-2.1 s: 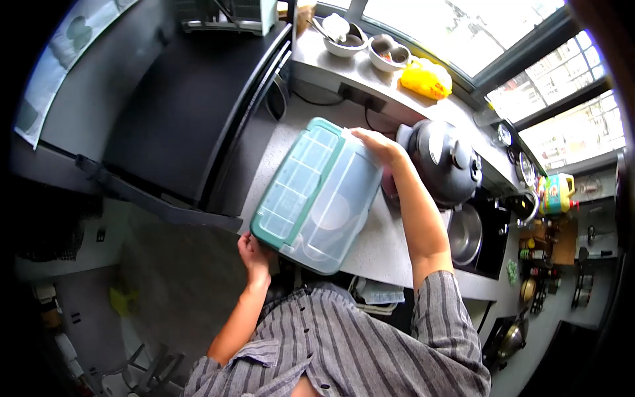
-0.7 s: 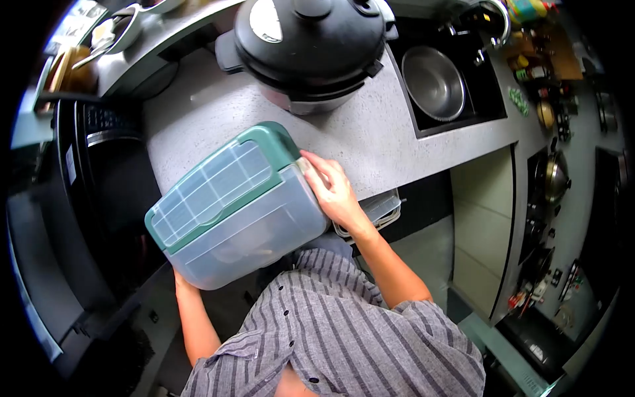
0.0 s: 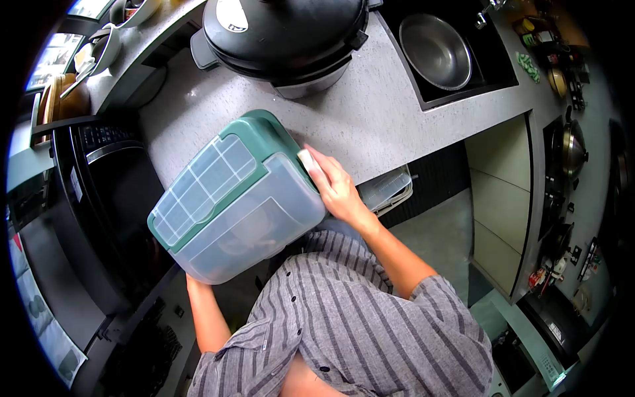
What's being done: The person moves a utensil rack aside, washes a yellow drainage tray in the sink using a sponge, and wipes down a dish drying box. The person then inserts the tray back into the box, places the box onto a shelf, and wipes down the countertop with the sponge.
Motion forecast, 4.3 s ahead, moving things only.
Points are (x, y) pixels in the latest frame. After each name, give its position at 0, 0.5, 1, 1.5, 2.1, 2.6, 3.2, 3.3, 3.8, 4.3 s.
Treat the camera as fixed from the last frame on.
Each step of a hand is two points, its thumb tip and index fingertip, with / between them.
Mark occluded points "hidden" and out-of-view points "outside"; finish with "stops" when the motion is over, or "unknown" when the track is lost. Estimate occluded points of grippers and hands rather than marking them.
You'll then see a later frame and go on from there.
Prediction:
green dish drying box with clear lid: (238, 197) (237, 188) (237, 171) (230, 171) (229, 197) (238, 198) (249, 201) (247, 204) (220, 203) (219, 202)
white sponge: (306, 159) (336, 196) (256, 257) (253, 197) (256, 110) (259, 109) (208, 145) (209, 153) (176, 195) (175, 195)
left hand: (190, 235)/(201, 226) (191, 230)/(199, 217) (192, 215)/(193, 198) (185, 223)/(193, 203) (189, 243)/(197, 237) (188, 240)/(196, 238) (186, 230)/(194, 232) (185, 231)/(193, 234) (175, 227)/(185, 235) (175, 225)/(185, 234)
right hand: (312, 170)/(311, 149) (330, 207)/(340, 188) (260, 247)/(258, 236) (322, 164)/(325, 145) (263, 116)/(254, 110) (265, 107)/(253, 103) (208, 139)/(212, 145) (207, 150)/(213, 155) (172, 194)/(181, 200) (173, 196)/(179, 198)

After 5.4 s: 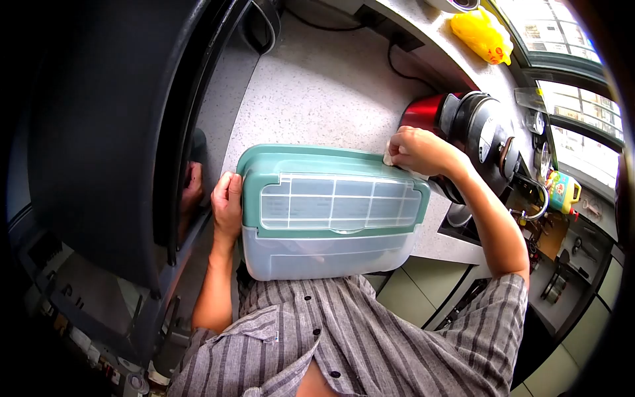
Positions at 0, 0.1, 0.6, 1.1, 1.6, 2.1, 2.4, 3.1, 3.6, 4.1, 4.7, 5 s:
green dish drying box with clear lid: (331, 211) (330, 211) (324, 211) (327, 205) (325, 200) (312, 182) (313, 175) (307, 173) (313, 183) (320, 191) (445, 378) hidden
white sponge: (390, 156) (399, 135) (253, 158) (241, 151) (341, 117) (369, 150) (416, 167) (389, 223) (394, 214) stops
left hand: (237, 175)/(237, 192) (237, 175)/(237, 192) (234, 172)/(240, 186) (232, 176)/(244, 173) (227, 166)/(237, 177) (234, 155)/(247, 155) (242, 155)/(244, 153) (228, 157)/(239, 159) (228, 172)/(237, 176) (216, 197)/(228, 192) (97, 385)/(93, 357) unknown
right hand: (396, 158)/(396, 155) (404, 141)/(404, 136) (255, 159)/(263, 152) (246, 154)/(246, 147) (343, 127)/(348, 119) (360, 159)/(373, 141) (420, 162)/(410, 160) (392, 215)/(389, 215) (391, 190)/(380, 191) (425, 188)/(414, 193) unknown

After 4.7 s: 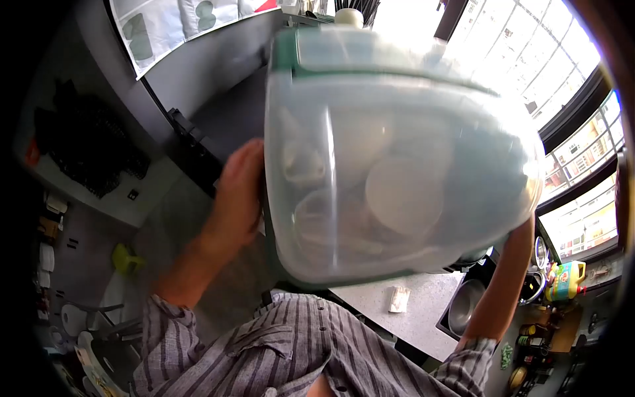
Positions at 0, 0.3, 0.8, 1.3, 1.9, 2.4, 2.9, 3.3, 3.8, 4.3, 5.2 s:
green dish drying box with clear lid: (392, 159) (357, 83) (284, 78) (271, 74) (262, 80) (267, 86) (265, 86) (257, 83) (264, 89) (266, 82) (269, 89)
left hand: (260, 148)/(280, 145) (212, 59)/(236, 65) (176, 67)/(193, 69) (182, 60)/(195, 63) (178, 84)/(192, 82) (184, 96)/(197, 94) (184, 102)/(195, 101) (185, 110)/(196, 108) (190, 105)/(205, 111) (166, 120)/(177, 111) (176, 106)/(193, 100)
right hand: (518, 159)/(506, 150) (485, 64)/(472, 63) (385, 35)/(376, 38) (359, 28)/(352, 35) (346, 27)/(343, 31) (343, 41)/(337, 48) (364, 59)/(355, 63) (353, 55)/(342, 64) (361, 70)/(353, 71) (289, 146)/(318, 121) (272, 138)/(296, 112)

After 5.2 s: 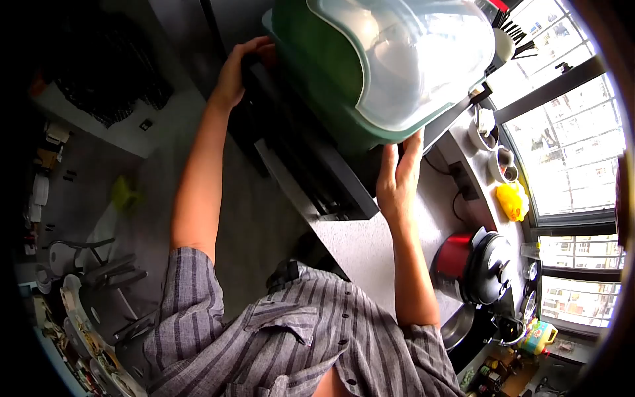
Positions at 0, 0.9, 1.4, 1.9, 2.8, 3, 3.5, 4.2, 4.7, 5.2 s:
green dish drying box with clear lid: (382, 66) (379, 44) stops
white sponge: (417, 309) (417, 309) (405, 263) (393, 174) (444, 322) (423, 299) (431, 321) (425, 308) (494, 141) (439, 122)
left hand: (246, 41)/(269, 40) (199, 47)/(207, 47) (199, 126)/(200, 116) (218, 287)/(220, 286) (255, 257)/(256, 259) (238, 267)/(240, 268) (246, 267)/(248, 268) (249, 268)/(249, 270) (220, 145)/(214, 128) (273, 92)/(250, 61)
right hand: (388, 141)/(421, 118) (398, 268)/(416, 252) (399, 269)/(410, 258) (387, 183)/(392, 169) (438, 325)/(448, 322) (412, 307)/(426, 299) (424, 326)/(436, 318) (421, 314)/(431, 305) (482, 148)/(487, 144) (426, 140)/(433, 131)

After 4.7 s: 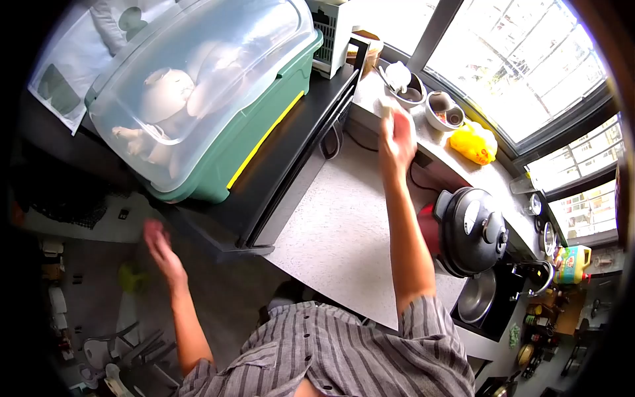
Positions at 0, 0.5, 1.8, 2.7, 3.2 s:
white sponge: (386, 107) (283, 134) (274, 234) (358, 287) (352, 344)
left hand: (154, 234)/(149, 220) (142, 199)/(128, 177) (153, 195)/(134, 177) (262, 307)/(265, 307) (336, 307)/(346, 307)
right hand: (385, 119)/(392, 111) (303, 152)/(302, 140) (273, 234)/(274, 229) (365, 273)/(350, 268) (347, 319)/(349, 311)

